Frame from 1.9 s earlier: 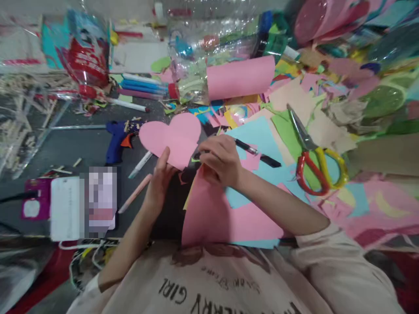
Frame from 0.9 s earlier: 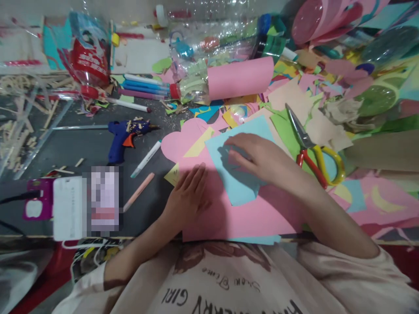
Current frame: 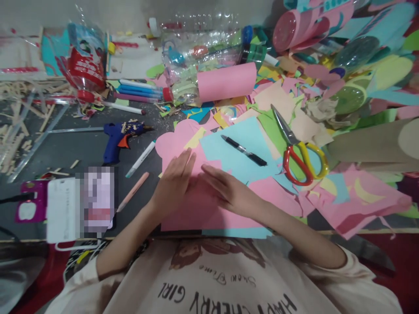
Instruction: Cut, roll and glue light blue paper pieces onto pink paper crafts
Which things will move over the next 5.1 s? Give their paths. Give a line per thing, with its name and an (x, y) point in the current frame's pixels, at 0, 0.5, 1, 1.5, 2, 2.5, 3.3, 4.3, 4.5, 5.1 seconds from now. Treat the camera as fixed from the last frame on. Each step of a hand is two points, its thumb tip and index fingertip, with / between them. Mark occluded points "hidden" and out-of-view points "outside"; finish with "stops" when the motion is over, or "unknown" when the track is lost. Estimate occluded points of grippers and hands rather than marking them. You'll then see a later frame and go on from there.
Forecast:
large pink paper sheet: (213, 201) (184, 180) stops
light blue paper sheet: (241, 153) (237, 156) (210, 173) (202, 163) (200, 166) (218, 174) (233, 181) (229, 181) stops
black pen: (244, 150) (244, 150) (244, 150) (244, 150) (244, 150) (191, 165) (162, 167) stops
pink paper offcut: hidden hidden hidden hidden hidden hidden hidden (235, 119) (220, 150) (212, 139)
left hand: (193, 177)/(195, 156) (214, 195)/(220, 177) (204, 197)/(210, 177) (191, 179)/(194, 160) (193, 183)/(196, 170) (180, 173)/(181, 174) (232, 202)/(235, 184) (214, 187)/(231, 183) (216, 190)/(225, 189) (221, 185)/(225, 166)
right hand: (209, 195)/(196, 177) (268, 150)/(260, 142) (226, 166)/(221, 150) (244, 172)/(243, 150) (239, 190)/(232, 175) (252, 188)/(240, 180) (194, 123)/(192, 127) (250, 94)/(251, 97) (221, 127)/(217, 129) (218, 147)/(208, 149)

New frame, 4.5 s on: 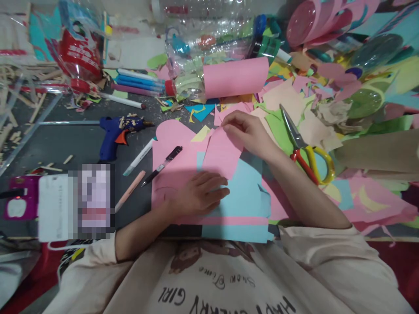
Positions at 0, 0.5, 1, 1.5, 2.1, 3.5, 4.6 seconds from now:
black pen: (162, 166) (162, 166) (162, 166) (169, 157) (274, 132) (274, 152) (282, 150)
pink paper offcut: (224, 150) (215, 138) stops
left hand: (218, 193)/(228, 192) (223, 187)/(228, 167) (223, 187)/(228, 167) (215, 184)/(227, 165) (221, 185)/(226, 166) stops
right hand: (227, 126)/(222, 128) (222, 147)/(212, 149) (244, 149)/(230, 142) (152, 169)/(155, 180) (265, 122)/(263, 114) (236, 147)/(243, 154) (247, 138)/(246, 146)

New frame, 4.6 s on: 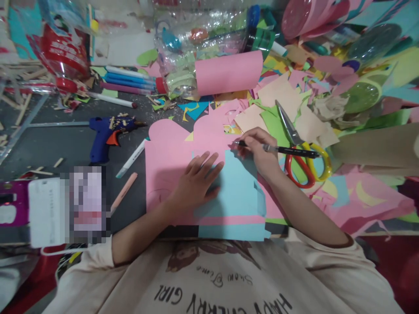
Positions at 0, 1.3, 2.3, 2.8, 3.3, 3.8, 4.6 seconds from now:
light blue paper sheet: (228, 183) (232, 182) (229, 161) (237, 173) (233, 176) (225, 175) (220, 178)
black pen: (276, 149) (219, 106) stops
left hand: (216, 186)/(223, 165) (199, 162)/(200, 151) (217, 149)/(220, 151) (210, 161)/(207, 144) (204, 148)/(207, 136) (204, 145)/(208, 138) (203, 144)/(209, 140)
right hand: (242, 136)/(241, 145) (247, 153)/(244, 155) (216, 165)/(212, 115) (228, 173)/(225, 164) (213, 143)/(216, 143) (213, 143)/(218, 146) (211, 139)/(220, 142)

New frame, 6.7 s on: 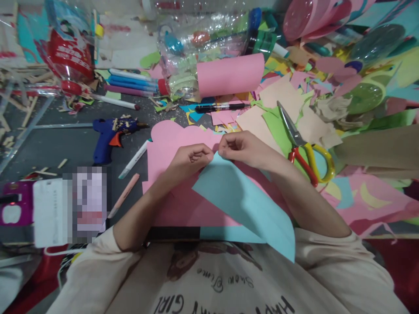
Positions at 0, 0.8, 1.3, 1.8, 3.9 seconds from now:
light blue paper sheet: (244, 199) (228, 182) (246, 196) (232, 161) (211, 123)
left hand: (212, 158)/(211, 163) (200, 145)/(194, 153) (217, 160)/(208, 168) (201, 147)/(197, 157) (199, 141)/(205, 146)
right hand: (218, 156)/(224, 158) (231, 161)/(237, 161) (224, 165)/(232, 170) (260, 144)/(268, 150) (206, 176)/(204, 144)

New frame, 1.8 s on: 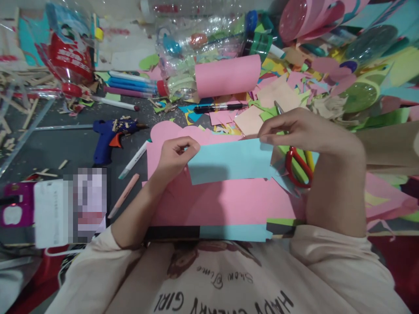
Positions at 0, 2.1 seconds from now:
light blue paper sheet: (230, 160) (210, 124)
left hand: (200, 147)/(196, 157) (198, 141)/(204, 146)
right hand: (258, 143)/(266, 149) (205, 176)/(203, 144)

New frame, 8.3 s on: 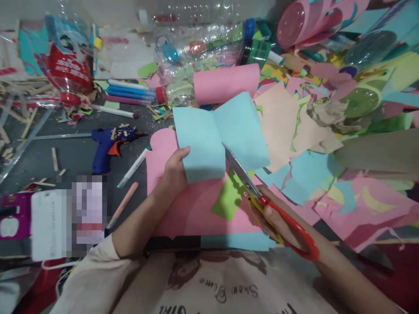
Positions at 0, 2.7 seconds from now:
left hand: (190, 148)/(194, 146) (205, 152)/(197, 135)

